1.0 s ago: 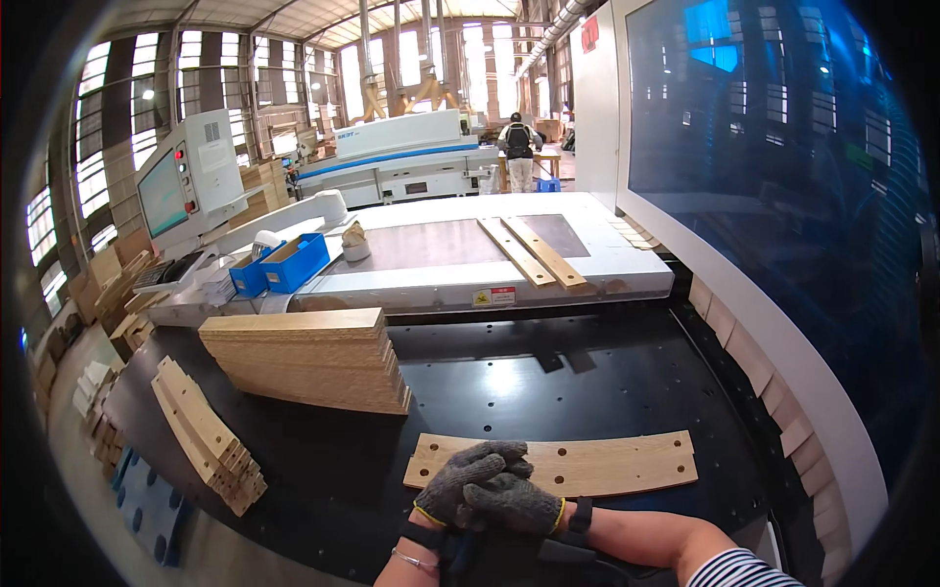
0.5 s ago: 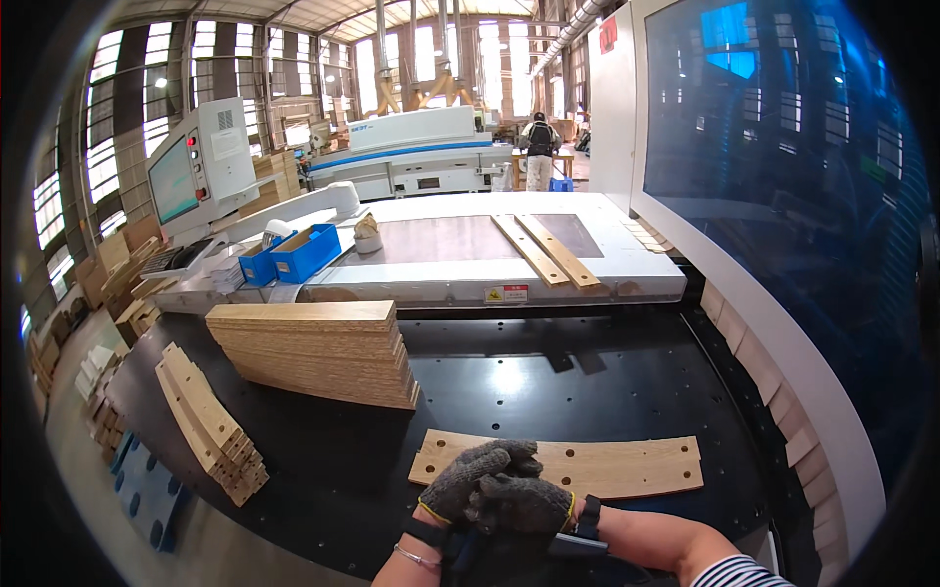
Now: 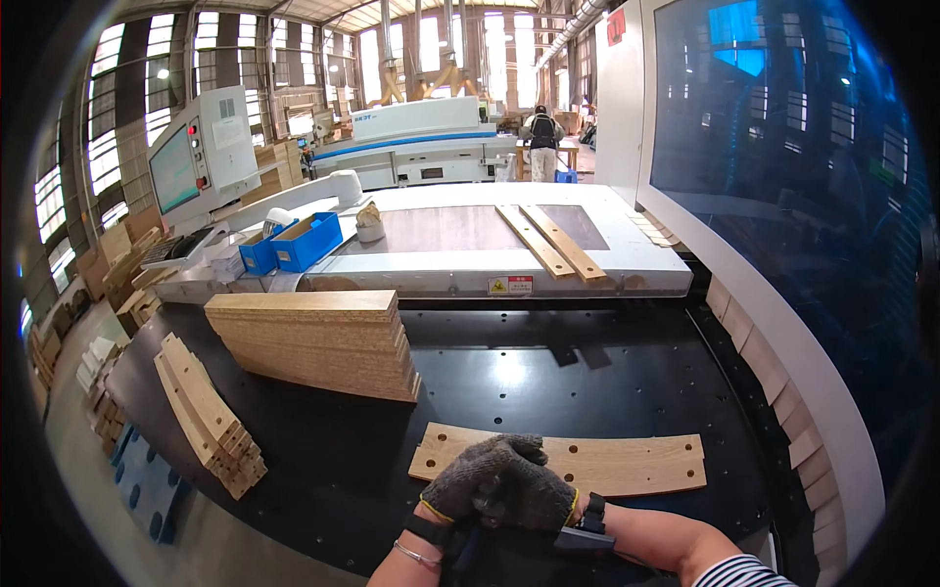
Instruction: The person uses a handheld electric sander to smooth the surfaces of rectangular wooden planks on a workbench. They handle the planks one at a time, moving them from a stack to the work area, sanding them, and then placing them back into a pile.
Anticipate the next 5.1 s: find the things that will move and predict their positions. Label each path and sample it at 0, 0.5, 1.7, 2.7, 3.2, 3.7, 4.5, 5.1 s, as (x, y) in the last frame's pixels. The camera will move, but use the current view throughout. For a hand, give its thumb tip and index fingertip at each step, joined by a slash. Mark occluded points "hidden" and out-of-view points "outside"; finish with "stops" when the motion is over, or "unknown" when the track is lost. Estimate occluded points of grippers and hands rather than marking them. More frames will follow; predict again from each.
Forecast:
curved wooden plank with drilled holes: hidden hidden (617, 312) (494, 309) (532, 351) (548, 434) stops
plain curved wooden plank: (300, 302) (300, 302) (300, 302) (300, 302) (300, 302) (300, 302) (362, 316) (574, 368)
left hand: (510, 451)/(535, 443) (510, 452)/(533, 448) (517, 457)/(539, 443) (506, 444)/(529, 436) (518, 442)/(538, 429) (547, 454)/(527, 418) (544, 463)/(530, 428) (535, 469)/(523, 436)
right hand: (504, 460)/(478, 467) (491, 494)/(472, 479) (495, 469)/(476, 477) (575, 332)/(598, 323) (599, 393)/(602, 367) (603, 422)/(592, 401) (492, 328)/(497, 304) (687, 398)/(687, 376)

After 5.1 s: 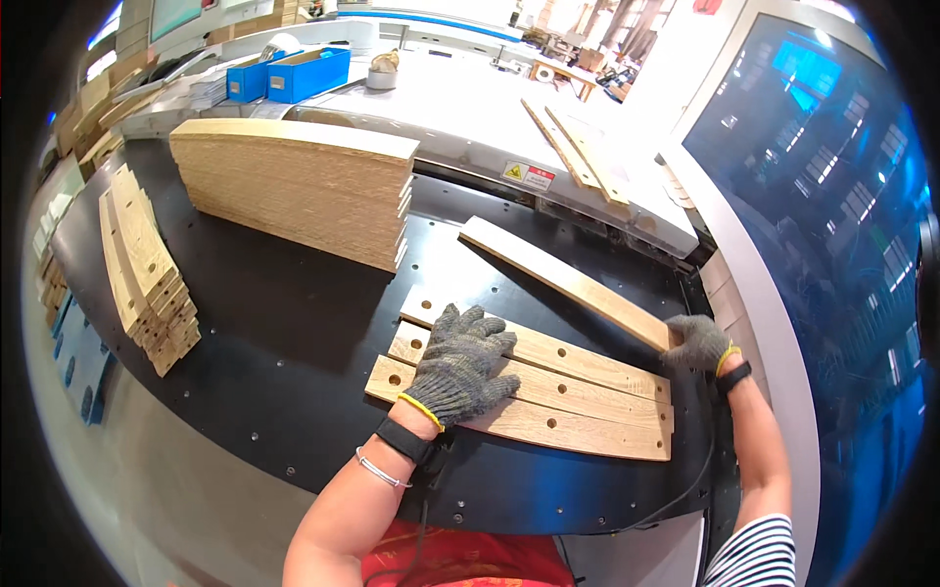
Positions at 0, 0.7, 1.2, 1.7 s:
plain curved wooden plank: (573, 285) (598, 236) (616, 237) (625, 242)
right hand: (667, 356)/(670, 335) (554, 249)/(578, 255) (580, 236)/(598, 243) (575, 237)/(592, 239)

